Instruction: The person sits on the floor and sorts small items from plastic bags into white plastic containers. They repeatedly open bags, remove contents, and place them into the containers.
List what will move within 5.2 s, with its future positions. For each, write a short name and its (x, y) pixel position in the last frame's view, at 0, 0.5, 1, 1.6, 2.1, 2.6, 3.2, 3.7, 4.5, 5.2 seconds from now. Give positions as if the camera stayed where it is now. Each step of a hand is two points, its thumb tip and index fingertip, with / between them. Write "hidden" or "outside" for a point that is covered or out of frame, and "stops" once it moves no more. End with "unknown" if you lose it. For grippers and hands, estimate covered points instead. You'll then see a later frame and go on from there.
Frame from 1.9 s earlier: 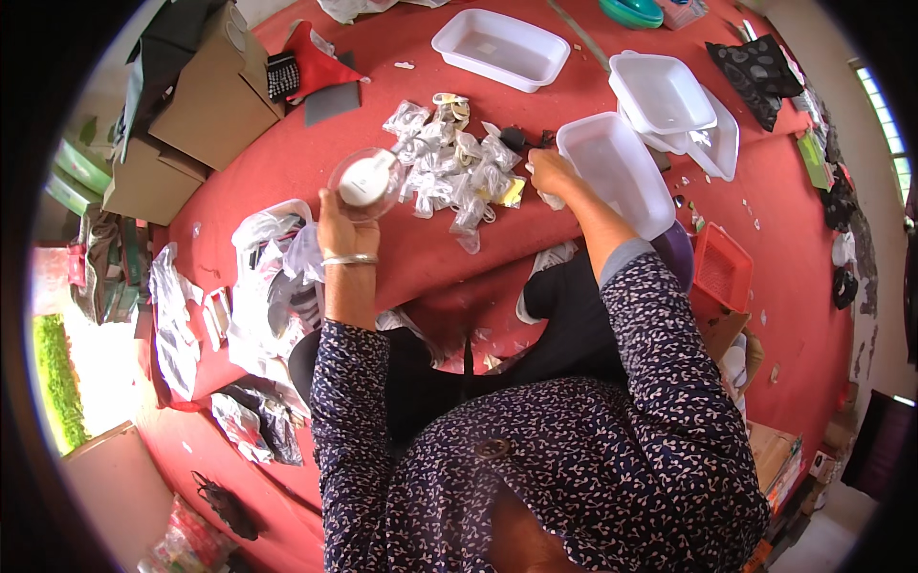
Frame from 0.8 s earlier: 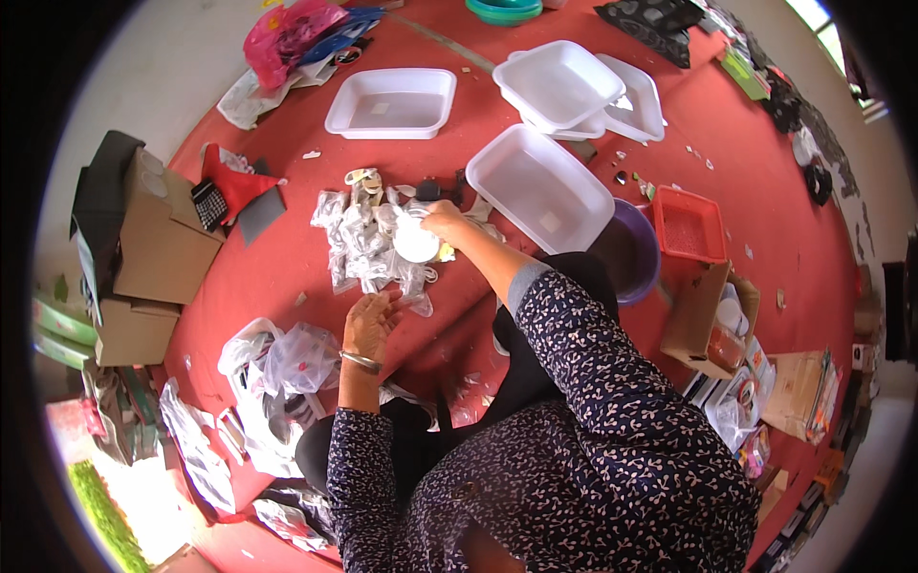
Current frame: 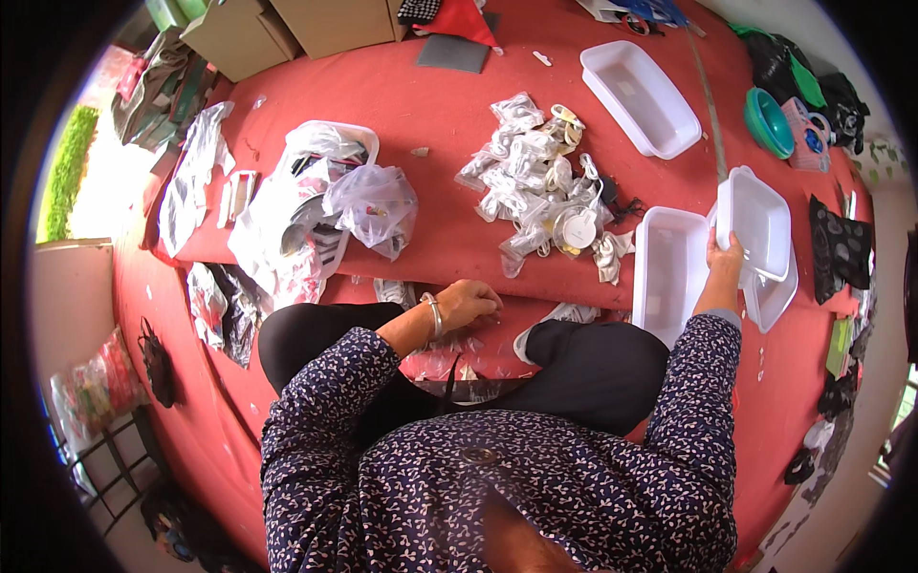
white rectangular plastic tub: (756, 222) (762, 198) (629, 48) (576, 81) (539, 83) (514, 87) (494, 90) (494, 93) (568, 89) (558, 90)
translucent plastic bag with dark and pink items: (372, 208) (372, 208) (381, 199) (348, 181) (279, 129) (216, 144) (224, 181) (239, 178) (379, 64) (374, 109)
left hand: (495, 305)/(500, 308) (435, 212)/(399, 217) (375, 151)/(379, 152) (354, 108)/(361, 113) (232, 90)/(243, 94) (168, 131)/(173, 127) (180, 154)/(188, 150) (205, 156)/(211, 155) (316, 22)/(325, 22) (335, 80)/(337, 92)
right hand: (737, 233)/(727, 231) (737, 235)/(731, 225) (656, 152)/(641, 144) (620, 167)/(619, 163) (593, 161)/(588, 160) (582, 161)/(576, 163) (570, 162)/(567, 164) (570, 163)/(567, 165) (615, 168)/(607, 166) (605, 163)/(596, 165)

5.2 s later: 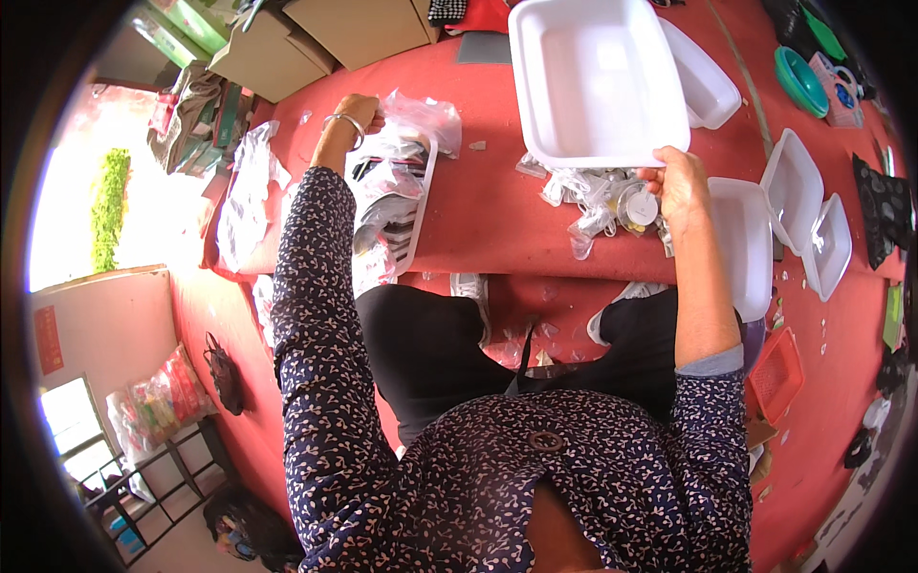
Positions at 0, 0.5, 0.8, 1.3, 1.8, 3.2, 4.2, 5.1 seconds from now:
white rectangular plastic tub: (597, 80) (548, 126) (525, 162) (503, 181) stops
translucent plastic bag with dark and pink items: (422, 123) (424, 127) (421, 121) (415, 125) (417, 149) (502, 169) (522, 178) (490, 166)
left hand: (378, 100)/(382, 111) (374, 129)/(375, 129) (374, 115)/(380, 119) (379, 128)/(382, 126) (405, 122)/(410, 118) (459, 161)/(475, 163) (528, 212)/(539, 220) (492, 189)/(510, 205)
right hand: (657, 150)/(649, 152) (604, 178)/(601, 180) (566, 223)/(561, 223) (544, 242)/(565, 252) (415, 146)/(405, 124) (536, 143)/(539, 146) (521, 167)/(508, 154) (488, 234)/(485, 187)

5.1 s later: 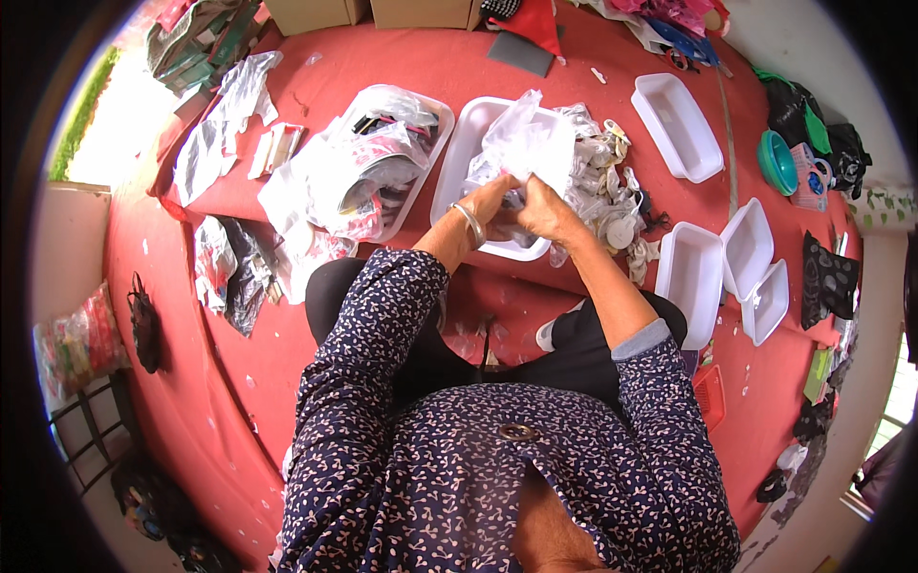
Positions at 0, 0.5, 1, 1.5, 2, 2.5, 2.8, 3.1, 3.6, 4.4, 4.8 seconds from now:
translucent plastic bag with dark and pink items: (519, 155) (505, 152) (493, 201) (539, 189) (563, 194) (596, 169) (601, 176) (590, 165) (541, 158) (486, 141) (498, 135)
left hand: (515, 176)/(520, 197) (484, 151)/(494, 156) (484, 126)/(493, 126) (560, 159)/(562, 148) (553, 125)/(555, 119) (545, 168)/(548, 161) (574, 166)/(578, 170) (574, 203)/(573, 177) (485, 136)/(479, 117) (498, 137)/(510, 126) (464, 102)/(467, 90)
right hand: (502, 215)/(507, 172) (497, 184)/(495, 182) (501, 171)/(499, 174) (528, 173)/(528, 179) (552, 184)/(553, 185) (573, 166)/(561, 172) (588, 158)/(573, 161) (572, 153)/(559, 156) (522, 151)/(516, 149) (491, 148)/(492, 154) (624, 185)/(625, 189)

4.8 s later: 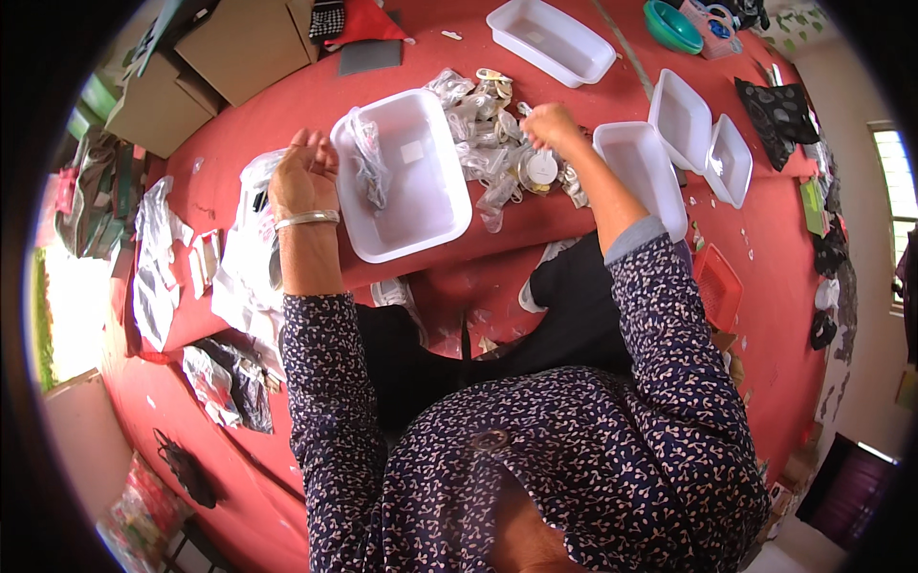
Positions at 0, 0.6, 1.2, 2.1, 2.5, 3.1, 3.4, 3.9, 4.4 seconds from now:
small clear packet of white cord: hidden (517, 122) (423, 149) (404, 188) (406, 162) (426, 145) (464, 186) (418, 197) (462, 191)
left hand: (308, 146)/(308, 132) (334, 145)/(334, 131) (415, 142)/(433, 141) (401, 165)/(419, 163) (401, 154)/(424, 144) (396, 160)/(402, 163) (452, 196)/(446, 179) (432, 181)/(443, 186) (466, 195)/(471, 202)
right hand: (516, 125)/(519, 129) (523, 130)/(522, 130) (439, 159)/(435, 170) (437, 221)/(444, 208) (425, 175)/(429, 178) (451, 130)/(456, 139) (462, 177)/(474, 182) (509, 82)/(505, 103) (448, 161)/(458, 168)

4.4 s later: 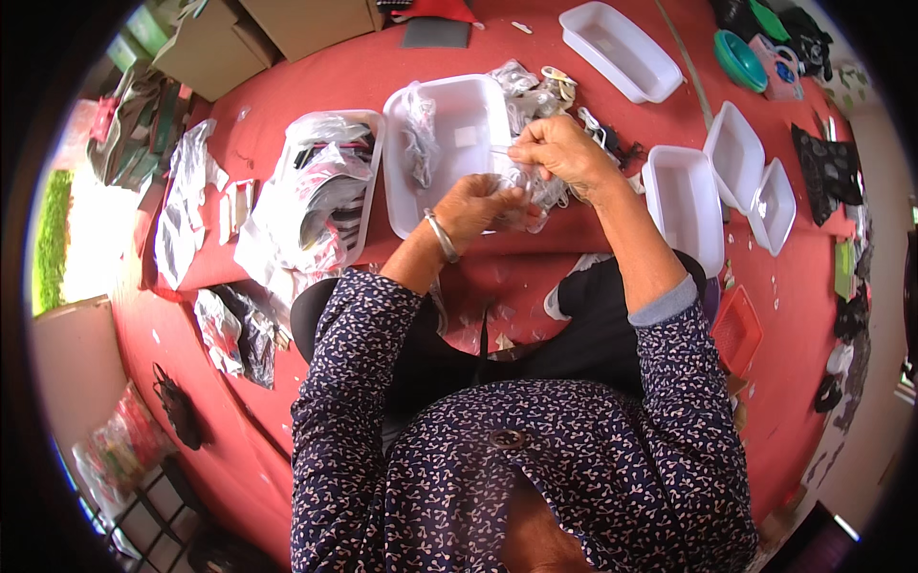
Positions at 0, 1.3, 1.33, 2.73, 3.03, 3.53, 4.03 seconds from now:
white rectangular plastic tub: (448, 156) (448, 156) (448, 156) (448, 156) (448, 156) (452, 153) (435, 134)
small clear packet of white cord: (522, 186) (409, 138) (406, 136) (488, 159) (552, 151) hidden hidden
left hand: (526, 192)/(528, 199) (412, 125)/(421, 126) (411, 122)/(419, 125) (509, 179)/(501, 152) (517, 246)/(518, 235) (532, 265)/(541, 265) (526, 258)/(534, 257)
right hand: (513, 153)/(521, 162) (558, 140)/(566, 139) (562, 137)/(570, 136) (482, 155)/(478, 152) (531, 160)/(534, 162) (497, 204)/(510, 210) (469, 188)/(475, 192)

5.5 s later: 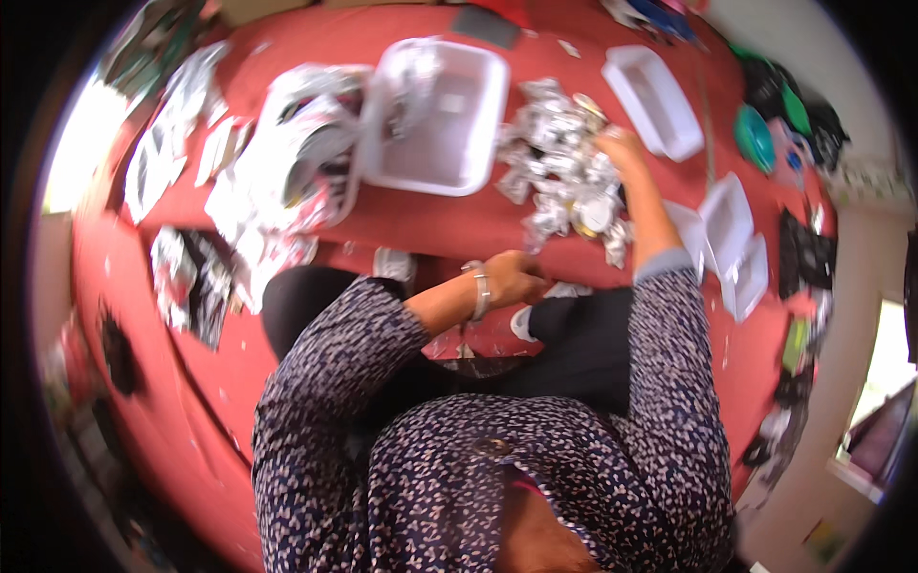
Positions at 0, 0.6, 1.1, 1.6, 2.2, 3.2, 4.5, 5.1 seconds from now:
small clear packet of white items: (598, 158) (623, 192) (603, 204) (633, 186) (626, 184) (619, 181) (613, 179) (613, 175)
empty white plastic bag: (232, 201) (232, 201) (253, 180) (241, 174) (244, 181) (235, 194) (262, 266) (252, 271)
left hand: (548, 290)/(550, 289) (252, 196)/(270, 187) (263, 207)/(259, 184) (244, 192)/(243, 190) (264, 196)/(263, 189) (212, 169)/(211, 169) (237, 293)/(235, 293) (204, 291)/(206, 293)
right hand: (599, 147)/(599, 146) (617, 153)/(620, 159) (595, 169)/(595, 167) (639, 157)/(638, 157) (632, 152)/(629, 155) (616, 148)/(615, 149) (605, 147)/(606, 148) (605, 144)/(605, 145)

